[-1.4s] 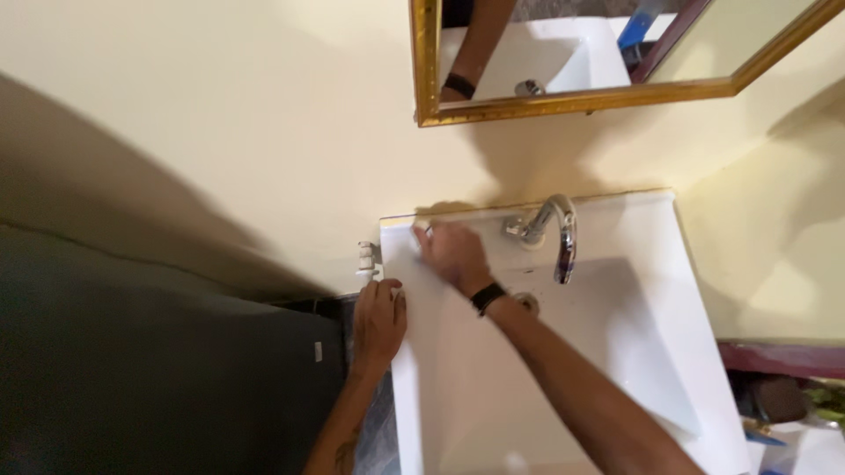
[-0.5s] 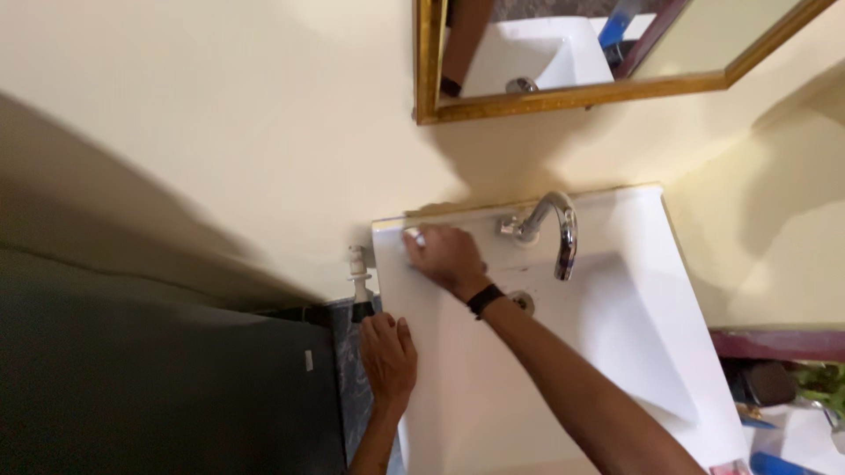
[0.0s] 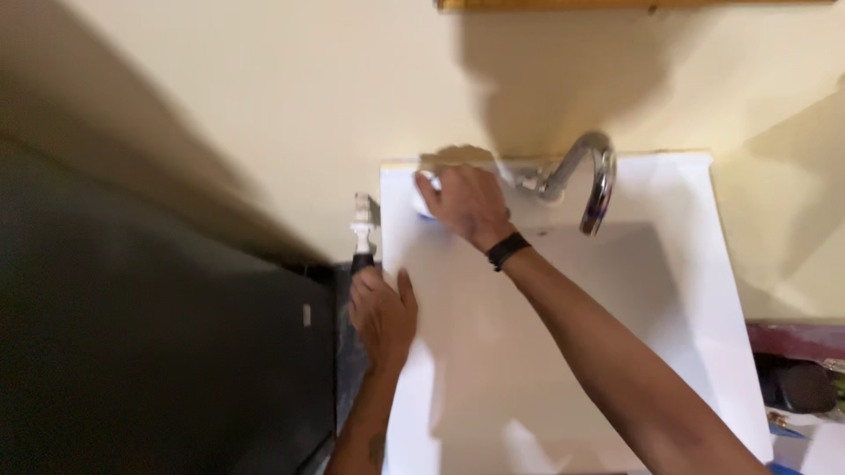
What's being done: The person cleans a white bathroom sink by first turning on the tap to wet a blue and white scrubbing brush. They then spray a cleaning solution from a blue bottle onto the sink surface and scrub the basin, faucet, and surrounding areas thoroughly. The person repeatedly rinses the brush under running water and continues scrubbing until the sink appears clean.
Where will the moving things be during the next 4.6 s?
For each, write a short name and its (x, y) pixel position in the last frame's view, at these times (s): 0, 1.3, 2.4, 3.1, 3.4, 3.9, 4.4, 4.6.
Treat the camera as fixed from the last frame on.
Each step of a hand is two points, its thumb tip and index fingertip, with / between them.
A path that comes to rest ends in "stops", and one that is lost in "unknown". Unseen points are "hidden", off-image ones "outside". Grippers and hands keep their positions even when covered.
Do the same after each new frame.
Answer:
blue and white scrubbing brush: (444, 203) (462, 185) (470, 282) (505, 357) (600, 345) (524, 346) (519, 328) (601, 317)
left hand: (403, 272)/(381, 280) (380, 274)/(372, 274) (380, 278)/(373, 282) (378, 278)/(368, 280) (378, 282)/(367, 283) (377, 277)/(366, 279) (389, 275)/(371, 279) (407, 283)/(373, 262)
right hand: (422, 176)/(442, 193) (431, 145)/(450, 147) (491, 254)/(490, 277) (470, 344)/(485, 346) (540, 331)/(557, 334) (490, 326)/(503, 331) (487, 309)/(502, 319) (554, 299)/(571, 311)

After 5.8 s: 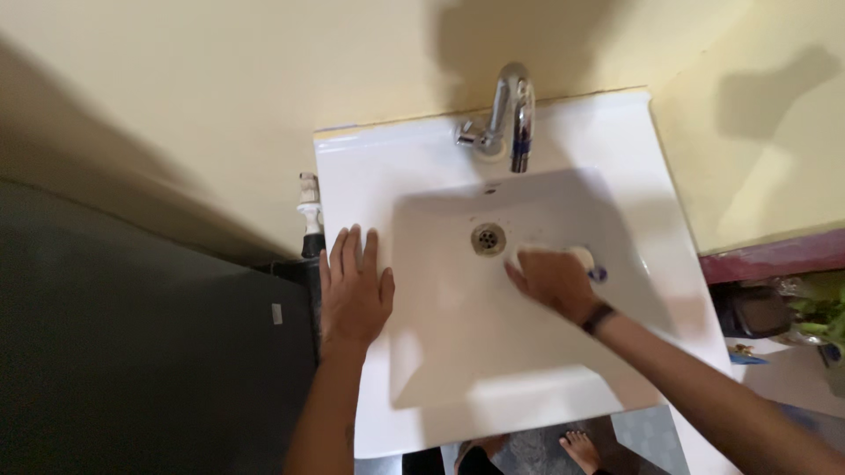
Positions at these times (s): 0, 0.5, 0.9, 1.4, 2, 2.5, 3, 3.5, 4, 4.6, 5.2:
blue and white scrubbing brush: (561, 265) (498, 320) (547, 233) (537, 238) (484, 241) (431, 310) (439, 327) (500, 257) (484, 272) (557, 309) (523, 235)
right hand: (501, 266)/(523, 270) (456, 311)/(481, 319) (497, 223)/(512, 225) (486, 226)/(500, 232) (444, 232)/(463, 242) (452, 258)/(453, 291) (427, 296)/(447, 311) (456, 236)/(472, 245) (446, 257)/(467, 268) (506, 286)/(528, 303) (482, 225)/(502, 228)

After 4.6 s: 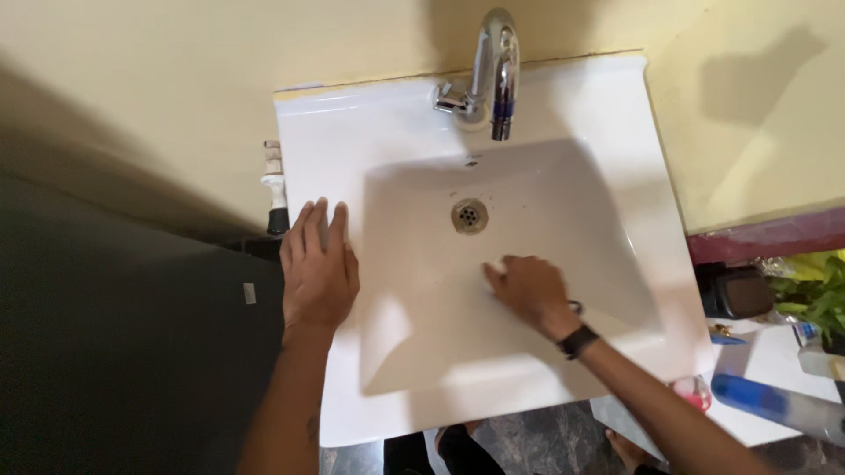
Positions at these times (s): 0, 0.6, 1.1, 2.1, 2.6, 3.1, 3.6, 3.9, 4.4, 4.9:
blue and white scrubbing brush: (535, 289) (503, 213) (504, 231) (500, 270) (529, 284) (587, 292) (648, 251) (611, 124) (563, 124) (539, 128)
right hand: (484, 265)/(506, 283) (461, 202)/(482, 205) (461, 233)/(478, 232) (469, 246)/(490, 256) (484, 258)/(505, 270) (538, 254)/(559, 266) (660, 208)/(676, 224) (614, 80)/(638, 95) (550, 86)/(569, 84) (531, 85)/(546, 90)

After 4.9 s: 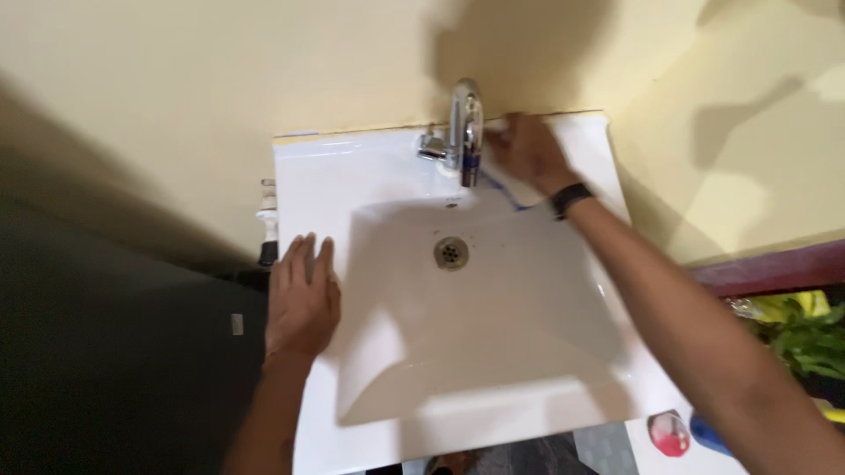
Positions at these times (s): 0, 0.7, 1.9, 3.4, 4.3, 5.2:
blue and white scrubbing brush: (510, 172) (583, 226) (613, 247) (580, 171) (581, 157) (511, 168)
right hand: (501, 134)/(515, 138) (582, 185)/(606, 196) (613, 208)/(631, 210) (578, 138)/(604, 150) (551, 139)/(570, 113) (489, 149)/(502, 135)

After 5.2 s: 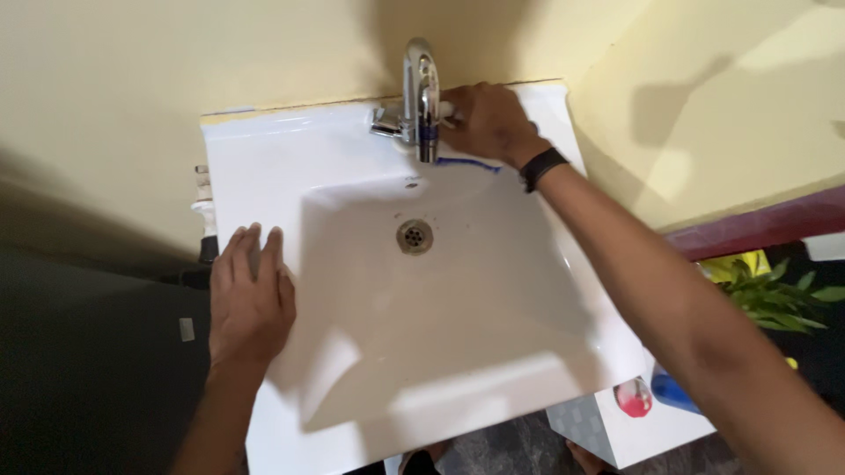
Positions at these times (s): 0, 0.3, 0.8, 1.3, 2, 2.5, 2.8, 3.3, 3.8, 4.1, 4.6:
blue and white scrubbing brush: (469, 142) (576, 139) (533, 132) (472, 162) (535, 142) (571, 209) (566, 187) (543, 129) (591, 221) (565, 166) (538, 169)
left hand: (280, 269)/(271, 230) (281, 271)/(271, 233) (281, 270)/(273, 231) (277, 267)/(269, 229) (285, 269)/(276, 230) (287, 267)/(276, 228) (289, 273)/(278, 231) stops
right hand: (445, 123)/(457, 108) (542, 106)/(563, 112) (514, 94)/(531, 97) (467, 104)/(490, 126) (531, 100)/(559, 118) (568, 171)/(588, 180) (560, 150)/(587, 158) (541, 85)/(571, 99) (586, 180)/(606, 186) (558, 120)/(587, 130) (525, 139)/(556, 148)

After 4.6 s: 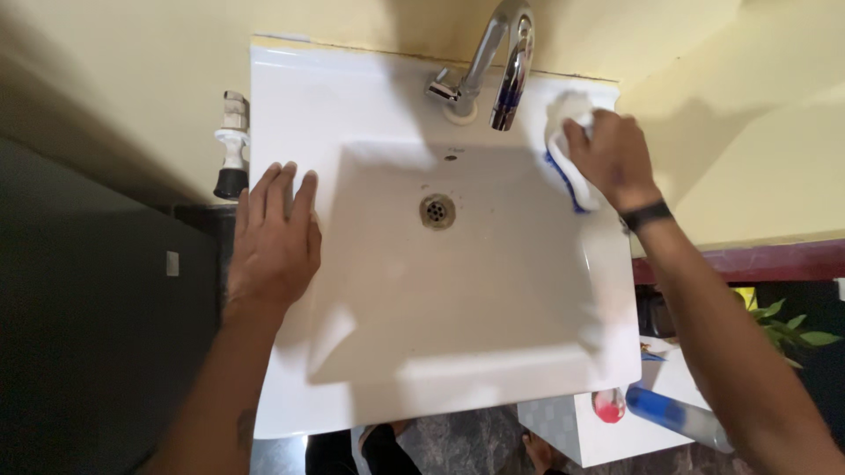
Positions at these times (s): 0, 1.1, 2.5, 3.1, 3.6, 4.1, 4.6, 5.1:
blue and white scrubbing brush: (572, 165) (541, 224) (380, 216) (372, 224) (432, 212) (489, 236) (473, 265) (401, 282)
left hand: (312, 222)/(310, 179) (309, 215)/(306, 173) (301, 215)/(298, 171) stops
right hand: (568, 132)/(593, 148) (496, 230)/(496, 229) (386, 190)/(400, 197) (372, 201)/(387, 209) (417, 181)/(429, 181) (469, 214)/(485, 216) (443, 254)/(463, 253) (386, 255)/(405, 257)

